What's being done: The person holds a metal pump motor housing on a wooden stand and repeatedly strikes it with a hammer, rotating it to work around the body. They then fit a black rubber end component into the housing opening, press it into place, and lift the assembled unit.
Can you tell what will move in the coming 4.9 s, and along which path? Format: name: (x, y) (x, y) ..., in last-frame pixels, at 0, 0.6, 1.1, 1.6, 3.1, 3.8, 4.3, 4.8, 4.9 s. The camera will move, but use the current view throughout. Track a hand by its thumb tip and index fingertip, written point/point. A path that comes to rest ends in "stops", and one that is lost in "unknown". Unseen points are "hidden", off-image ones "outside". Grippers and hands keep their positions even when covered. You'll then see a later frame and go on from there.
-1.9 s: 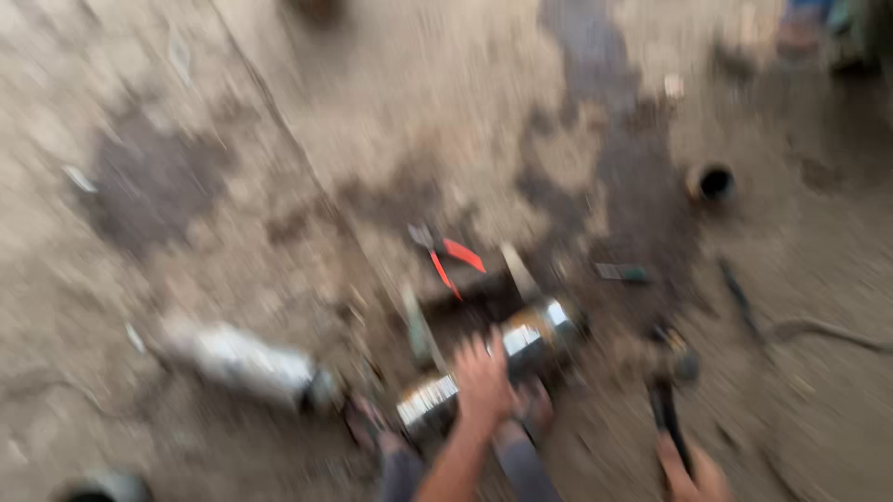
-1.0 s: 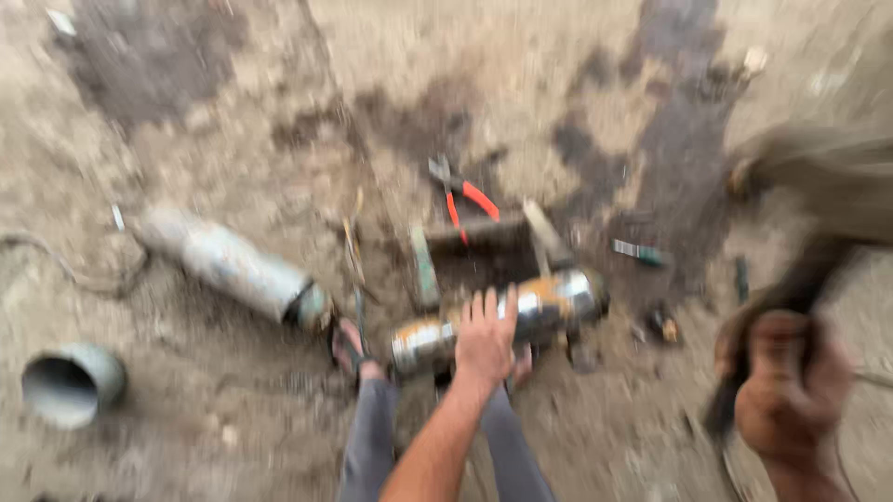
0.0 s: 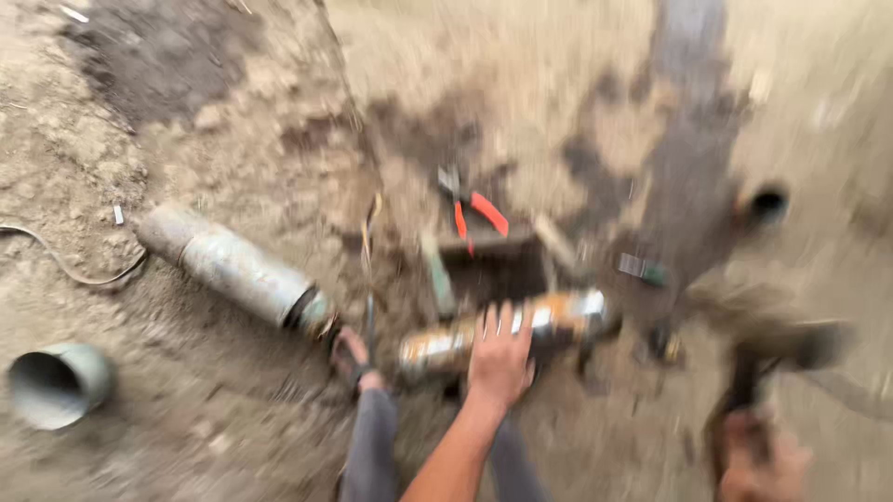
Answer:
black-handled sledge hammer: (754, 363) (701, 385) outside (747, 315) (663, 359) (758, 340) (686, 390) outside outside
motor end cap with cable: (393, 360) (392, 366) (392, 369) (387, 367) (384, 375) (390, 371) (381, 373) (382, 369) (383, 361)
left hand: (531, 359)/(526, 299) (534, 377)/(523, 306) (540, 375)/(534, 300) (532, 369)/(536, 300) (527, 375)/(530, 312) (536, 371)/(533, 301) (538, 381)/(522, 311) (524, 388)/(514, 307) (520, 386)/(512, 307)
right hand: (737, 403)/(718, 423) (699, 428)/(685, 451) (891, 430)/(854, 424) (694, 344)/(697, 345) (669, 403)/(685, 426) (746, 417)/(750, 412) (686, 437)/(679, 468) outside outside

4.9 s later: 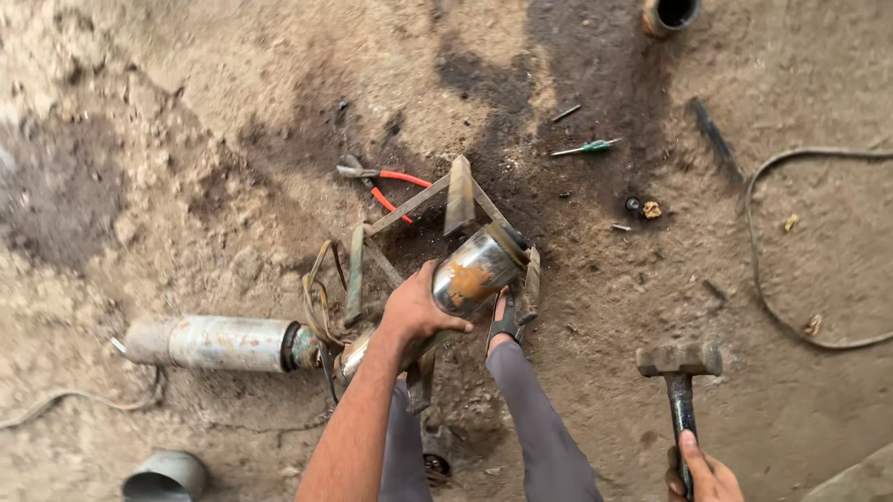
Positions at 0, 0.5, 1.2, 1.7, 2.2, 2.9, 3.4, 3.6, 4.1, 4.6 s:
black-handled sledge hammer: (679, 390) (629, 322) (572, 227) (599, 262) (661, 363) (529, 305) (529, 301) (535, 305) (535, 311) (531, 314)
shiny rusty steel motor housing: (435, 304) (435, 304) (440, 299) (436, 295) (438, 293) (443, 292) (470, 280) (460, 290) (472, 285) (478, 282)
motor end cap with cable: (339, 368) (341, 374) (350, 373) (354, 365) (352, 368) (369, 359) (400, 352) (390, 360) (399, 357) (377, 363)
left hand: (468, 331)/(437, 260) (456, 314)/(435, 263) (478, 310)/(439, 253) (473, 306)/(437, 242) (444, 391)/(437, 377) (389, 365)/(375, 360) (394, 357)/(400, 344) (387, 362)/(391, 356) (395, 358)/(402, 355) (362, 351)/(372, 349)
right hand: (688, 435)/(673, 462) (636, 369)/(638, 399) (591, 288)/(610, 288) (602, 282)/(620, 290) (653, 375)/(645, 397) (531, 331)/(542, 351) (537, 333)/(544, 356) (543, 339)/(550, 363) (542, 343)/(548, 368) (538, 344)/(541, 368)

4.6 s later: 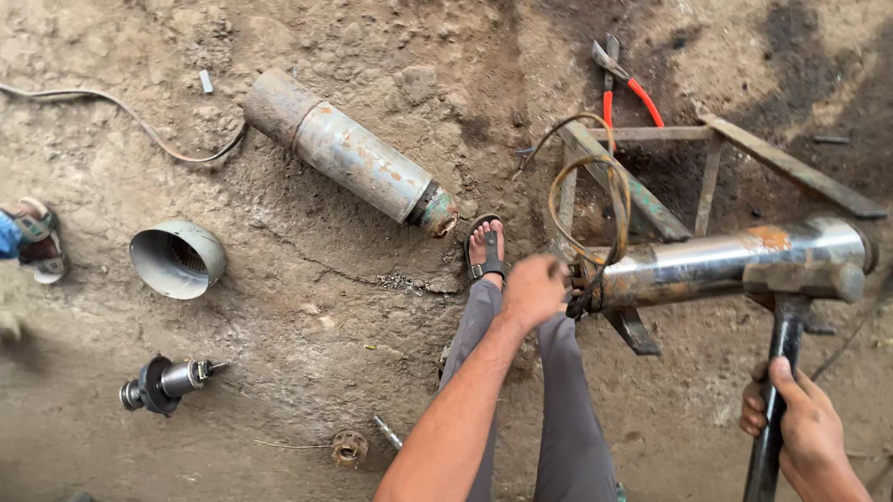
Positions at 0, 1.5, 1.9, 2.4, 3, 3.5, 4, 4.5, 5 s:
black-handled sledge hammer: (788, 328) (761, 325) (633, 329) (649, 300) (728, 316) (702, 335) (744, 332) (659, 336) (689, 326)
motor end cap with cable: (578, 283) (578, 279) (578, 277) (583, 277) (586, 276) (584, 278) (589, 278) (590, 279) (600, 278)
left hand: (567, 263)/(561, 264) (595, 321)/(573, 233) (596, 318)/(571, 248) (603, 313)/(580, 244) (602, 316)/(581, 250) (599, 318)/(572, 256) (606, 319)/(585, 257) (607, 318)/(586, 257) (612, 317)/(593, 243)
right hand: (780, 359)/(760, 378) (759, 346)/(732, 369) (625, 367)/(623, 380) (652, 348)/(676, 368) (698, 382)/(695, 392) (673, 380)/(677, 398) (691, 384)/(691, 383) (657, 379)/(664, 399) (688, 377)/(665, 400)

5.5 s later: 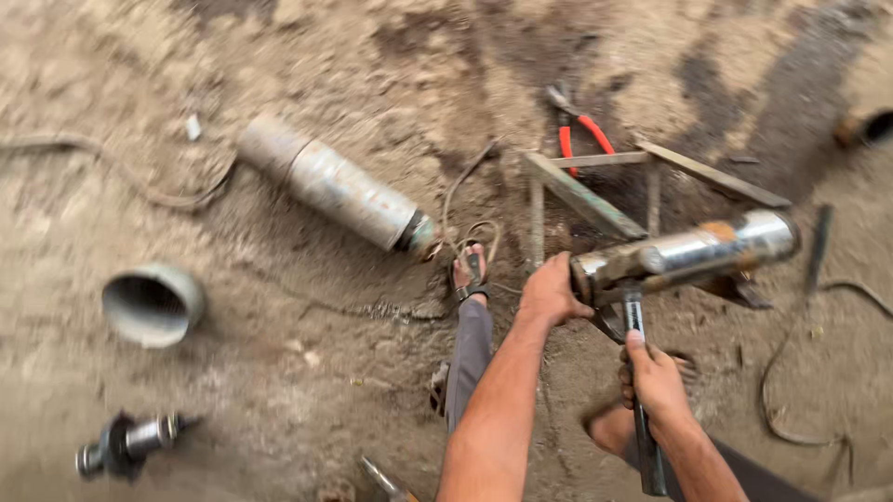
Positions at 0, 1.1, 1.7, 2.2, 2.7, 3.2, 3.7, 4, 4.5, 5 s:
black-handled sledge hammer: (632, 304) (656, 288) (665, 315) (663, 302) (667, 297) (672, 304) (670, 298) (667, 296) (676, 292) (675, 290)
motor end cap with cable: (575, 282) (564, 290) (556, 291) (563, 290) (572, 287) (566, 290) (564, 291) (570, 286) (528, 283) (424, 242)
left hand: (591, 311)/(570, 259) (578, 317)/(555, 270) (570, 307)/(554, 274) (580, 305)/(554, 306) (583, 320)/(569, 263) (577, 298)/(560, 296) (568, 302)/(585, 273) (579, 322)/(555, 271) (531, 306)/(518, 298) (448, 265)/(417, 232)
right hand: (632, 333)/(622, 360) (660, 328)/(664, 353) (672, 343)/(661, 372) (674, 334)/(662, 361) (677, 329)/(665, 357) (687, 337)/(668, 363) (685, 333)/(667, 359) (682, 326)/(661, 353) (691, 324)/(677, 352) (691, 319)/(673, 344)

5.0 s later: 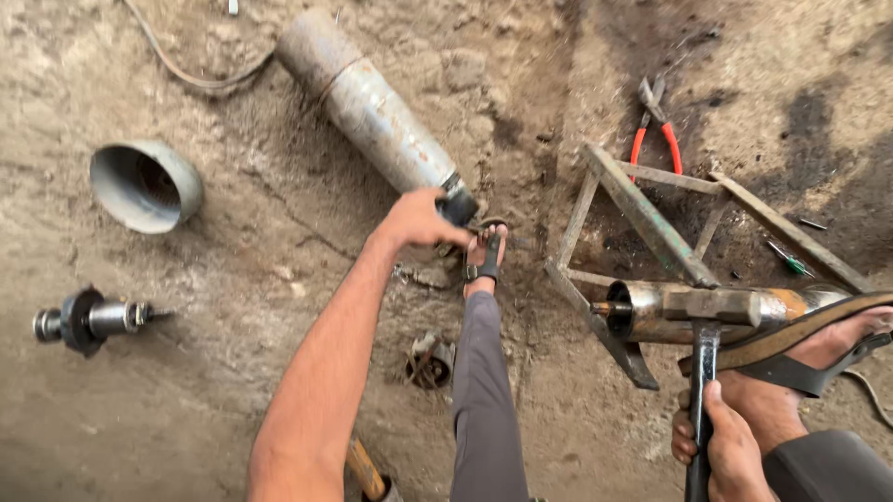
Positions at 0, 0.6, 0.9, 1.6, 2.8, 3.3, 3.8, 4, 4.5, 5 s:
black-handled sledge hammer: (705, 349) (694, 350) (691, 345) (690, 362) (713, 366) (708, 366) (682, 365) (668, 362) (612, 366) (642, 413)
motor end cap with cable: (451, 212) outside (463, 116) (547, 122) stops
small dark metal disc: hidden hidden hidden hidden (578, 293) (587, 278) (529, 278) (501, 283) (416, 304) (455, 325)
left hand: (472, 247)/(447, 199) outside (446, 67)/(460, 71) (606, 124)/(616, 143) (591, 294)/(581, 288) (599, 274)/(593, 271) (547, 270)/(534, 271) (523, 283)/(514, 286) (441, 296)/(429, 292) (471, 331)/(461, 327)
right hand: (712, 384)/(682, 403) (699, 390)/(668, 409) (748, 367)/(713, 375) (707, 385)/(686, 400) (716, 392)/(685, 415) (713, 398)/(674, 415) (678, 392)/(636, 407) (658, 383)/(625, 397) (594, 389)/(573, 411) (615, 404)/(612, 428)

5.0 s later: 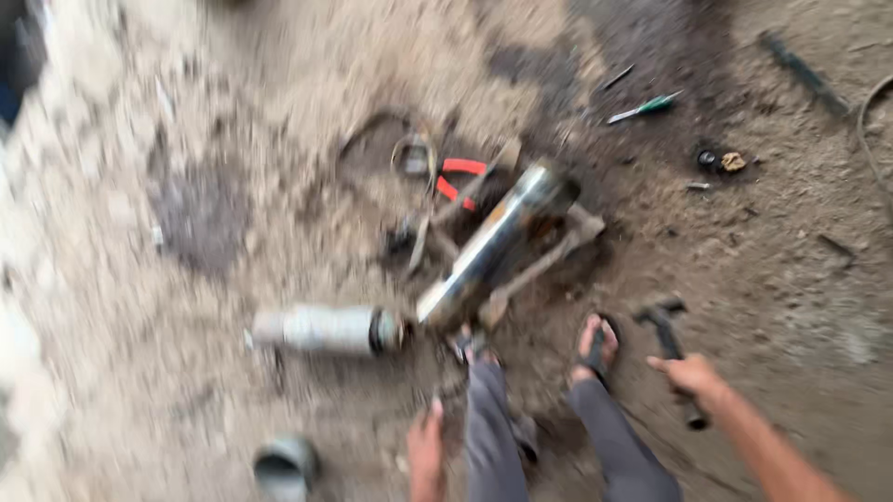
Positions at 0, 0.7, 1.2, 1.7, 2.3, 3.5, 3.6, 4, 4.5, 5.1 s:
black-handled sledge hammer: (668, 342) (669, 272) (551, 269) hidden hidden hidden hidden hidden hidden hidden
shiny rusty steel motor housing: (494, 245) (494, 245) (505, 241) (515, 264) (518, 263) (490, 245) (504, 232) (490, 255) stops
black rubber end component with metal rim: (561, 179) (561, 179) (573, 167) (587, 181) (628, 172) (566, 162) (566, 162) (566, 162) (571, 179) (564, 175)
small dark metal disc: (428, 411) (437, 404) (453, 320) hidden hidden (379, 265) (408, 247) hidden hidden hidden
left hand: (437, 407)/(445, 408) (415, 395)/(437, 389) (428, 305)/(465, 292) (436, 312)/(484, 310) (428, 311)/(464, 307) (384, 259)/(384, 250) (416, 244)/(413, 236) (495, 215)/(479, 220) (504, 212)/(486, 215) (499, 219)/(488, 223)
right hand: (640, 355)/(664, 378) (686, 263)/(696, 279) (450, 254)/(458, 249) (451, 271)/(454, 256) (448, 261)/(457, 254) (446, 271)/(451, 271) (504, 297)/(499, 290) (586, 134)/(595, 140) (549, 180)/(577, 181) (553, 181)/(565, 176)

